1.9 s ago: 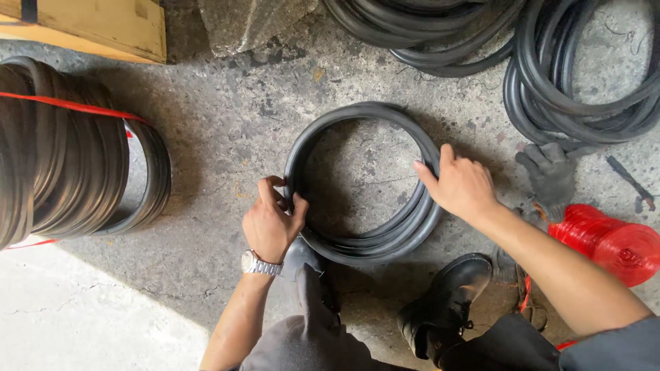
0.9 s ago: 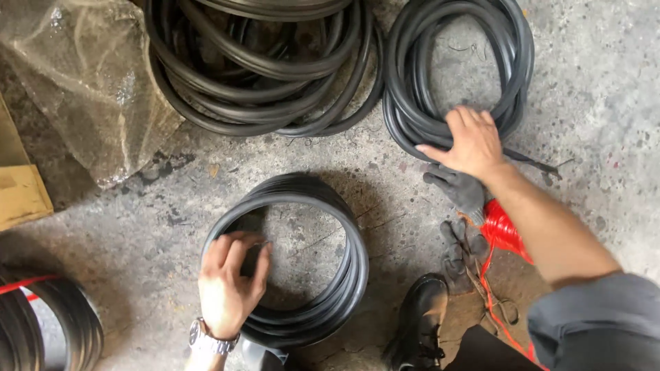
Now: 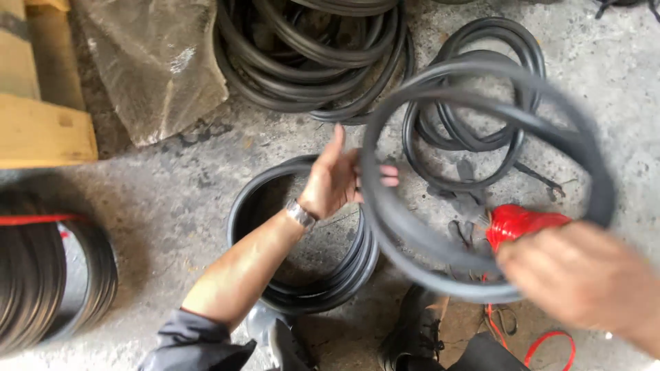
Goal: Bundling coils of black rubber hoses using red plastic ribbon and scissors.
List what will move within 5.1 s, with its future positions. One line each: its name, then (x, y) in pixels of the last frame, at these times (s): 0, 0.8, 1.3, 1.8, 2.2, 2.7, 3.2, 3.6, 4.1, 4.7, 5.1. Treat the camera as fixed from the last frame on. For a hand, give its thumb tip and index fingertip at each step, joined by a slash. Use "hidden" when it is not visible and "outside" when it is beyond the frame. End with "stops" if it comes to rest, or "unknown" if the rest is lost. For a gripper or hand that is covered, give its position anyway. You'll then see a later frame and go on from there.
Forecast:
stack of black rubber hose coils: (303, 235) (303, 235) (311, 243) (314, 237) (324, 228) (317, 224) (323, 228) stops
bunch of black rubber hose rings: (487, 180) (306, 247) (309, 247) (314, 240) (324, 229) (316, 223) (331, 219) (331, 219) (331, 219) (331, 219) hidden
bunch of black rubber hose rings: (470, 113) (470, 113) (470, 113) (470, 113) (470, 113) (470, 113) (476, 112) (479, 85) (503, 83) (384, 202) (324, 239)
left hand: (332, 134)/(376, 149) (242, 246)/(229, 242) (245, 251)/(224, 247) (244, 254)/(222, 253) (247, 237)/(222, 236) (272, 209)/(247, 182) (413, 132)/(390, 117) (444, 85)/(422, 74) (454, 78)/(435, 52) (273, 252)/(236, 239) (242, 263)/(219, 260)
right hand: (524, 278)/(505, 241) (366, 321)/(347, 314) (371, 323)/(370, 298) (372, 233)/(390, 198) (387, 222)/(406, 181) (465, 205)/(476, 184) (515, 130)/(526, 138) (519, 99)/(533, 109) (539, 106)/(543, 112) (468, 202)/(475, 203) (393, 217)/(403, 209)

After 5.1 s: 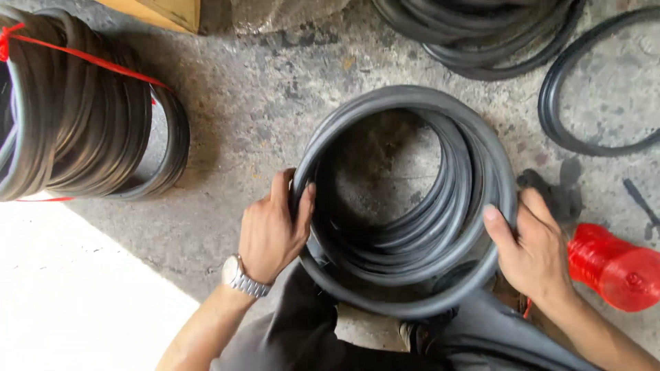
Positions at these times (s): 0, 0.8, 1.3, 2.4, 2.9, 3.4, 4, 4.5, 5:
stack of black rubber hose coils: (390, 191) (390, 191) (390, 191) (390, 191) (390, 191) (390, 191) (390, 191) (390, 191) (420, 210)
black rubber hose ring: (614, 82) (632, 111) (657, 133) (618, 137) (611, 143) (622, 127) outside (504, 201) (422, 224)
black rubber hose ring: hidden outside outside outside outside outside (499, 250) (424, 191) (420, 204)
left hand: (314, 189)/(293, 177) (440, 48)/(429, 32) outside outside outside outside (403, 349)/(409, 309) (347, 278)/(361, 266) (310, 258)/(308, 248)
right hand: (486, 209)/(495, 205) (548, 175)/(578, 161) (580, 168)/(607, 175) (590, 142)/(595, 150) (564, 164)/(578, 170) (570, 163)/(589, 168) outside (489, 325)/(499, 317) (413, 330)/(411, 317)

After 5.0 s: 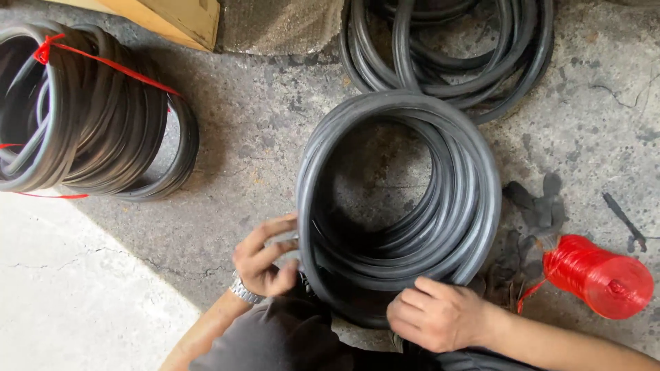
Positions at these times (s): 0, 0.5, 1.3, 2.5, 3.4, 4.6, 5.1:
stack of black rubber hose coils: (398, 201) (413, 213) (372, 179) (336, 190) (309, 186) (307, 185) (357, 183)
black rubber hose ring: (398, 209) (413, 215) hidden hidden hidden hidden hidden
red plastic ribbon: (528, 296) (528, 296) outside (525, 221) (408, 170) (397, 232) (429, 216)
left hand: (298, 251)/(296, 242) (348, 206)/(333, 179) (377, 227)/(364, 213) (362, 198)/(356, 193) (371, 198)/(371, 185) (367, 186)/(358, 187) (344, 224)/(338, 219)
right hand: (400, 316)/(397, 304) (512, 257)/(524, 253) outside (534, 225)/(538, 235) (396, 192)/(397, 184) (387, 188)/(384, 182) (442, 228)/(445, 229)

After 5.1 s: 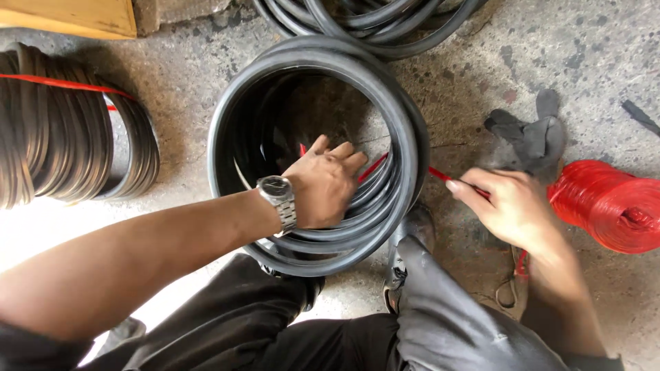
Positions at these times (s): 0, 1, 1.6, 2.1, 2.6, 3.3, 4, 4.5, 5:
red plastic ribbon: (438, 175) (420, 193) (429, 194) (450, 234) (426, 226) (416, 192) (427, 197) (437, 203) (431, 202)
left hand: (339, 201)/(333, 196) (425, 211)/(435, 194) (424, 230)/(432, 222) (428, 207)/(428, 200) (422, 202)/(433, 176) (353, 178)/(378, 172) (410, 190)/(398, 190) (414, 207)/(423, 210) (417, 222)/(430, 199)
right hand: (453, 187)/(460, 187) (419, 179)/(433, 171) (441, 179)/(427, 169) (446, 202)/(439, 186) (420, 207)/(436, 204) (456, 202)/(455, 199) (469, 178)/(464, 200) (446, 189)/(444, 206) (457, 211)/(459, 214)

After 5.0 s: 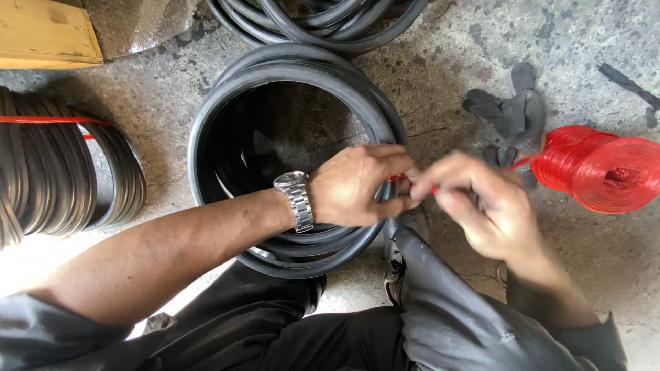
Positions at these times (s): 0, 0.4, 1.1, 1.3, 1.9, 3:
red plastic ribbon: (415, 182) (421, 170) (442, 211) (429, 212) (414, 178) (456, 129)
metal scissors: (524, 239) (524, 239) (524, 239) (524, 239) (524, 239) (531, 263)
left hand: (404, 204)/(414, 180) (417, 188)/(408, 174) (411, 197)/(425, 192) (396, 193)/(412, 181) (380, 179)/(370, 171) (449, 143)/(439, 131)
right hand: (439, 189)/(442, 192) (430, 177)/(441, 167) (420, 183)/(421, 167) (420, 170)/(426, 169) (453, 197)/(459, 189) (508, 285)/(534, 266)

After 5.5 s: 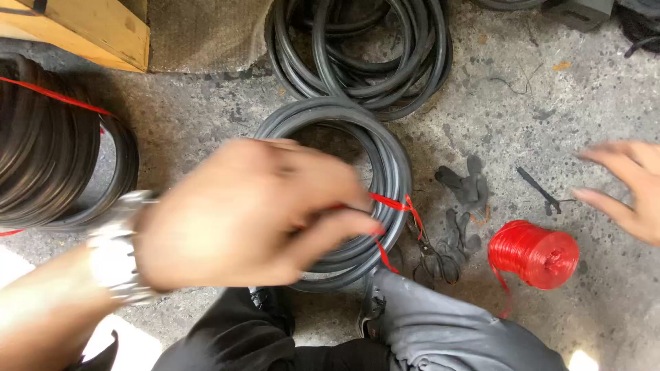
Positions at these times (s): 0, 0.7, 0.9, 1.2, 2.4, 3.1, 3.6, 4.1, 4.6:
stack of black rubber hose coils: (330, 194) (330, 194) (359, 181) (369, 170) (328, 162) (222, 147) stops
red plastic ribbon: (379, 242) (382, 184) (380, 226) (365, 234) (222, 209) (266, 187) (243, 170) (254, 163) (236, 174)
left hand: (351, 222)/(339, 202) (229, 186)/(233, 188) (263, 209)/(262, 206) (276, 196)/(279, 197) (191, 225)/(194, 224) (209, 162)/(217, 164) (233, 174)/(234, 165) (239, 191)/(234, 177) (227, 176)/(215, 161)

